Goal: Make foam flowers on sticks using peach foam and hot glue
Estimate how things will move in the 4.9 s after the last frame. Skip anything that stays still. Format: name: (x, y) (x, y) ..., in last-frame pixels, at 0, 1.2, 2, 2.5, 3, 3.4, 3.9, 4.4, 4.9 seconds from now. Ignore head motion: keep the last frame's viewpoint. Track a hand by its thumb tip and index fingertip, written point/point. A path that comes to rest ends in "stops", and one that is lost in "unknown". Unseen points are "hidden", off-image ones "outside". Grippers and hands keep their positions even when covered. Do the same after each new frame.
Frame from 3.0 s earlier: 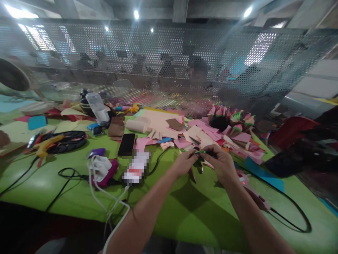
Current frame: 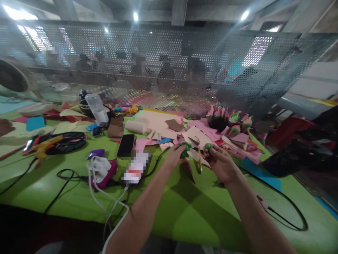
bright green clay lump: hidden (173, 145) (189, 148) (191, 150) (194, 154) (196, 157) (196, 152) stops
right hand: (210, 149)/(208, 148) (205, 149)/(204, 146) (199, 151)/(198, 148) (195, 154)/(194, 148) (196, 154)/(197, 152) (198, 157)/(197, 157) (198, 154)/(196, 149) (199, 154)/(199, 154) (195, 156)/(202, 154)

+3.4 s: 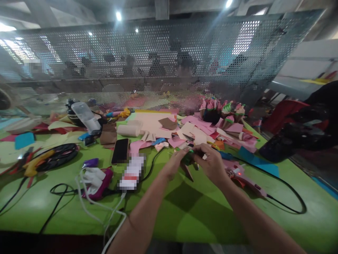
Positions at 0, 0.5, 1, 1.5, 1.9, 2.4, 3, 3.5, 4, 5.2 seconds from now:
bright green clay lump: (189, 156) (188, 151) (188, 151) (188, 150) (168, 142) (166, 154) stops
small green clay piece: hidden hidden hidden hidden (197, 144) (192, 146) (187, 147) (181, 144) (184, 145) (181, 145)
left hand: (189, 147)/(193, 156) (190, 148)/(189, 149) (194, 151)/(190, 152) (193, 150)/(189, 150) (172, 143)/(173, 144) (189, 148)/(191, 141) (188, 150)/(190, 142) (185, 144)/(183, 143) (188, 146)/(187, 144) (185, 145)/(180, 147)
right hand: (192, 155)/(191, 155) (191, 152)/(189, 148) (193, 152)/(193, 152) (189, 155)/(196, 152) (204, 144)/(198, 143) (195, 147)/(195, 146) (195, 146)/(188, 148) (194, 148)/(189, 147) stops

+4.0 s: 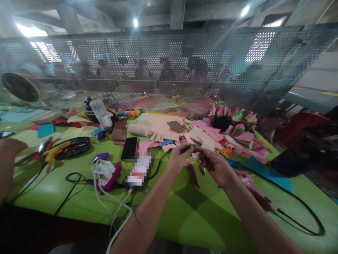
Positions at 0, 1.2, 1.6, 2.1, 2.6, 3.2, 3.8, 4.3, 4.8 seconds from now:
small green clay piece: (192, 147) (189, 147) (192, 148) (190, 147) (185, 146) (184, 149) hidden hidden hidden
left hand: (197, 149)/(195, 147) (195, 147)/(189, 149) (195, 147)/(194, 146) (191, 149)/(192, 150) (189, 148)/(190, 147) (186, 147)/(187, 149) (200, 150)/(213, 144) (186, 153)/(208, 147) (181, 158)/(193, 146)
right hand: (203, 151)/(196, 150) (202, 153)/(197, 149) (203, 152)/(197, 148) (197, 156)/(193, 150) (200, 155)/(194, 149) (202, 153)/(197, 150) (198, 146)/(193, 125) (190, 154)/(189, 128) (181, 161)/(180, 135)

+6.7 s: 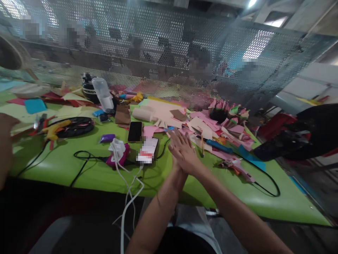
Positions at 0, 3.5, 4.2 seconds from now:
right hand: (167, 146)/(166, 132) (173, 145)/(172, 131) (189, 146)/(187, 146)

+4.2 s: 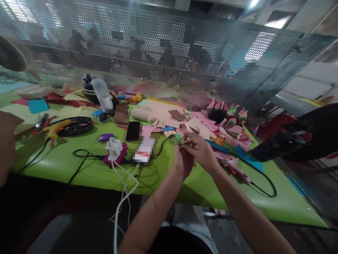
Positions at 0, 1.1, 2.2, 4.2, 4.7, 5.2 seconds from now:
small green clay piece: (181, 144) (200, 143) (197, 143) (192, 146) stops
brown cone with peach swirl top: hidden (187, 143) (189, 141) (192, 142) (194, 142) (194, 142)
left hand: (178, 137)/(191, 133) (181, 148)/(182, 142) (191, 146)/(189, 146) (191, 138)/(191, 143) (193, 139)/(192, 144) unknown
right hand: (184, 145)/(183, 145) (201, 144)/(200, 145) (198, 147)/(198, 148) (195, 148)/(195, 150) (197, 146)/(197, 150) (197, 146)/(197, 150)

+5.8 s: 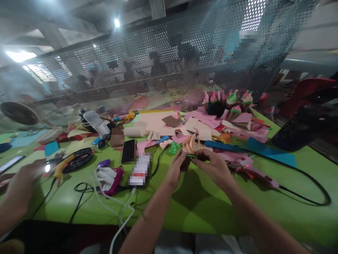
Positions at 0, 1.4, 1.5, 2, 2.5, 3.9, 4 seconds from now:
left hand: (187, 152)/(189, 154) (188, 154)/(186, 153) (188, 154)/(186, 153) (188, 153)/(187, 152) (188, 153)/(187, 156) (189, 154)/(189, 161) (190, 154)/(188, 162)

